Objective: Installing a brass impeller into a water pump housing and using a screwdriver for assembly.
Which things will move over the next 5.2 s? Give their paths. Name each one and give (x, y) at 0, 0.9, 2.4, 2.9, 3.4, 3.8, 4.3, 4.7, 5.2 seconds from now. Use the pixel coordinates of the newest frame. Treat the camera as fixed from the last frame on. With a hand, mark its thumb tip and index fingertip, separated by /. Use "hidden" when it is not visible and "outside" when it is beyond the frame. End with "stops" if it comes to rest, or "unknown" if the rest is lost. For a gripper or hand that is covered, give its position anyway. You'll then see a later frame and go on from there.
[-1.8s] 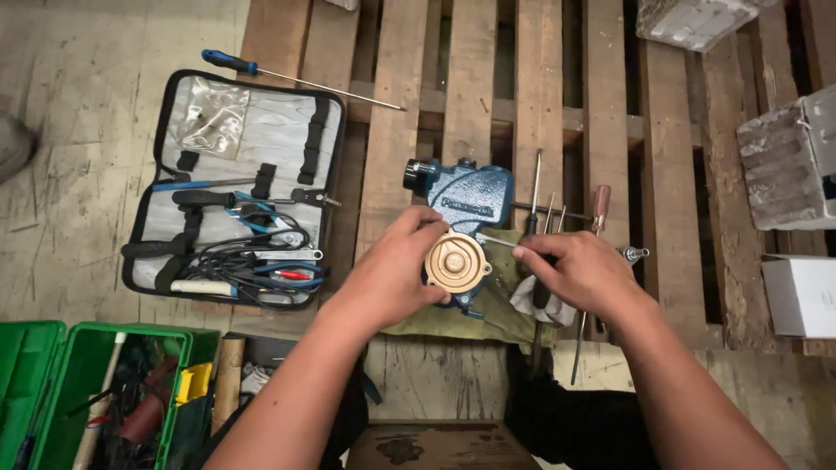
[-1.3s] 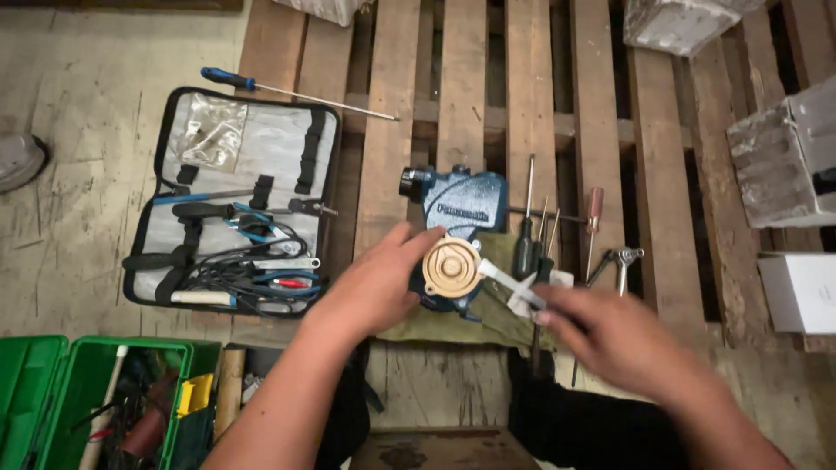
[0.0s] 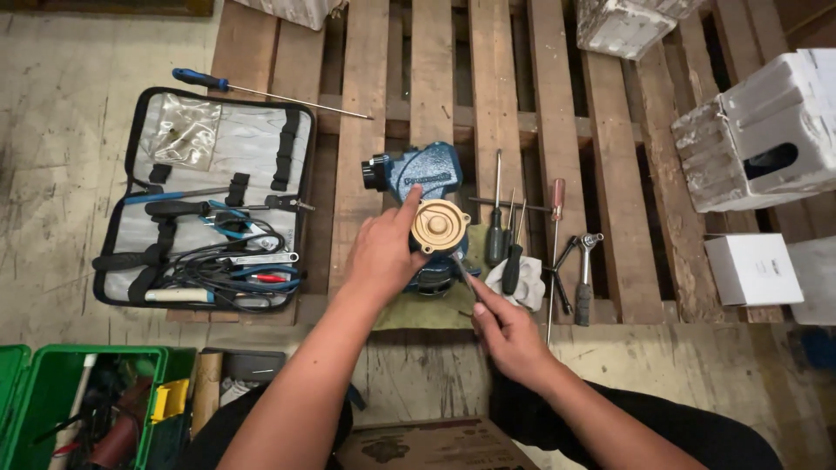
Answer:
round brass pump cover: (439, 225) (448, 242) stops
dark-handled flathead screwdriver: (475, 295) (469, 310) (503, 248) (481, 219) (500, 227) (527, 287) (515, 291) (512, 293) (510, 287)
left hand: (426, 257)/(418, 187) (429, 270)/(428, 202) (452, 292)/(429, 214) (451, 289)/(428, 219) (457, 278)/(445, 215) (448, 291)/(449, 217) stops
right hand: (477, 308)/(469, 275) (473, 324)/(462, 294) (485, 284)/(494, 265) (460, 241)/(470, 237) (498, 242)/(490, 226) (542, 305)/(520, 275) (522, 312)/(505, 275) (518, 308)/(497, 282) (514, 296)/(493, 273)

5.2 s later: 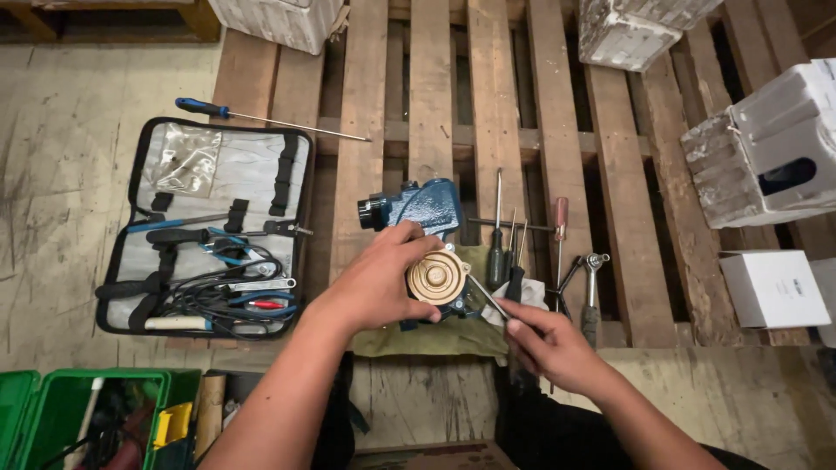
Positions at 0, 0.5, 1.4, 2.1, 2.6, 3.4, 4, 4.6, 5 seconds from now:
round brass pump cover: (436, 277) (417, 248) (443, 282) (438, 274) stops
dark-handled flathead screwdriver: (507, 316) (513, 267) (515, 254) (483, 248) (476, 248) (477, 250) (480, 254) (486, 255) (487, 260)
left hand: (437, 322)/(439, 247) (426, 288)/(418, 219) (452, 326)/(447, 257) (435, 315)/(443, 216) (432, 324)/(427, 210) (425, 317)/(418, 251) (418, 325)/(424, 244) (422, 323)/(425, 254) (425, 316)/(428, 250)
right hand: (510, 326)/(490, 301) (517, 280)/(507, 261) (492, 247)/(484, 233) (466, 266)/(464, 260) (465, 266)/(460, 257) (466, 273)/(465, 263) (469, 281)/(468, 265) (472, 277)/(467, 262) (470, 273)/(467, 261)

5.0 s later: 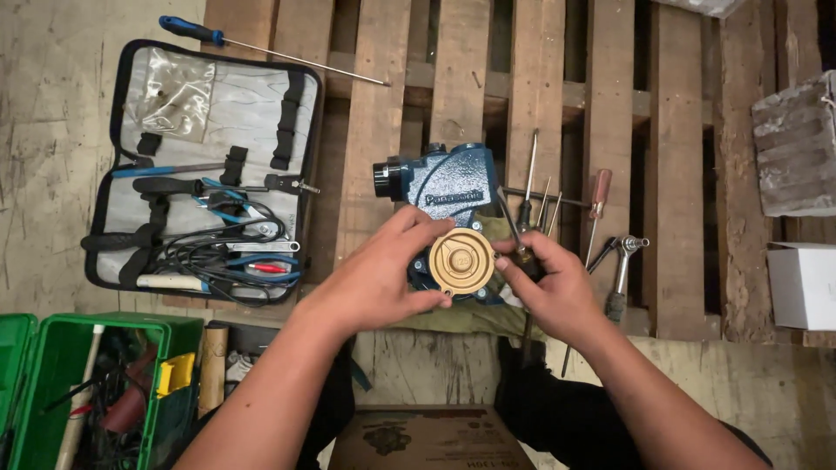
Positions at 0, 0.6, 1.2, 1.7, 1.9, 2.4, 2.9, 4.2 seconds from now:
dark-handled flathead screwdriver: (520, 245) (524, 246) (530, 236) (529, 240) (532, 237) (531, 239) (528, 241) (582, 205)
left hand: (444, 307)/(453, 230) (448, 306)/(455, 224) (456, 305)/(453, 225) (457, 308)/(448, 224) (455, 311)/(448, 225) (455, 307)/(451, 227) (454, 305)/(453, 225) (440, 324)/(453, 210)
right hand: (498, 258)/(495, 244) (499, 254)/(496, 241) (497, 253)/(499, 254) (505, 256)/(501, 254) (512, 263)/(502, 254) (507, 260)/(502, 253) (500, 264)/(500, 259) (550, 217)/(544, 200)

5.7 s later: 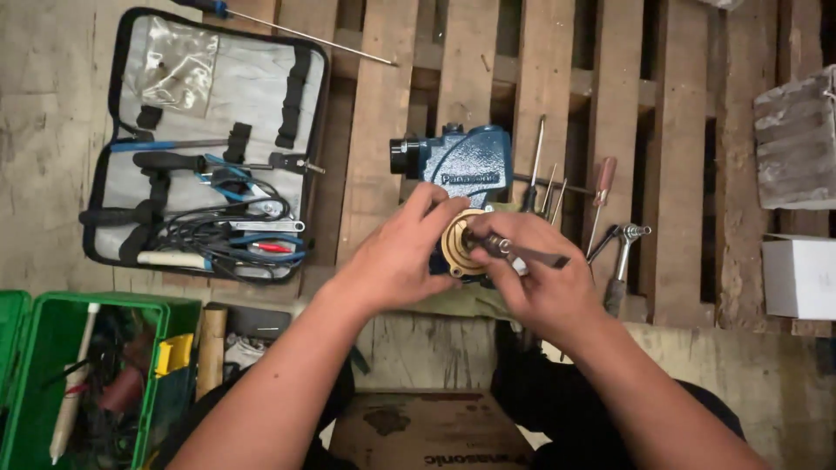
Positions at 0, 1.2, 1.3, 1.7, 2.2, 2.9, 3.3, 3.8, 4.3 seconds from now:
dark-handled flathead screwdriver: (503, 247) (509, 194) (554, 193) (591, 192) (563, 211) (632, 220) (555, 243) (522, 244) (541, 241)
left hand: (452, 288)/(468, 202) (455, 248)/(427, 199) (454, 249)/(427, 199) (454, 248)/(427, 198) (455, 246)/(428, 198) (454, 246)/(426, 199) (436, 246)/(427, 196) (439, 249)/(425, 197) (448, 252)/(429, 198)
right hand: (474, 252)/(479, 227) (472, 207)/(473, 186) (507, 195)/(507, 180) (538, 196)/(547, 172) (523, 223)/(531, 203) (591, 219)/(594, 211) (555, 210)/(531, 259) (504, 212)/(490, 271) (531, 210)/(508, 266)

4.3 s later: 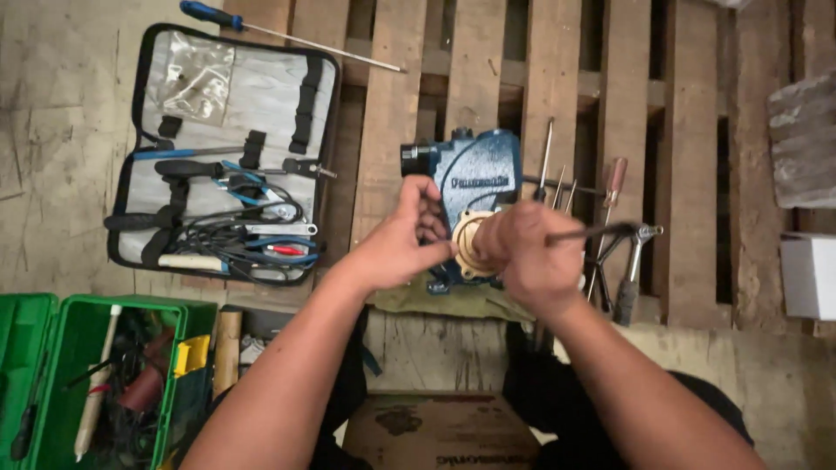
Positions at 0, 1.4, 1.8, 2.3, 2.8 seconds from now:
dark-handled flathead screwdriver: (546, 239) (677, 222) (613, 214) (550, 205) (531, 227)
left hand: (454, 251)/(435, 199) (444, 252)/(431, 199) (444, 252)/(430, 200) (471, 289)/(474, 209) (471, 288)/(485, 214)
right hand: (535, 207)/(513, 264) (711, 178)/(648, 240) (618, 173)/(571, 239) (525, 226)/(536, 222) (499, 250)/(498, 240)

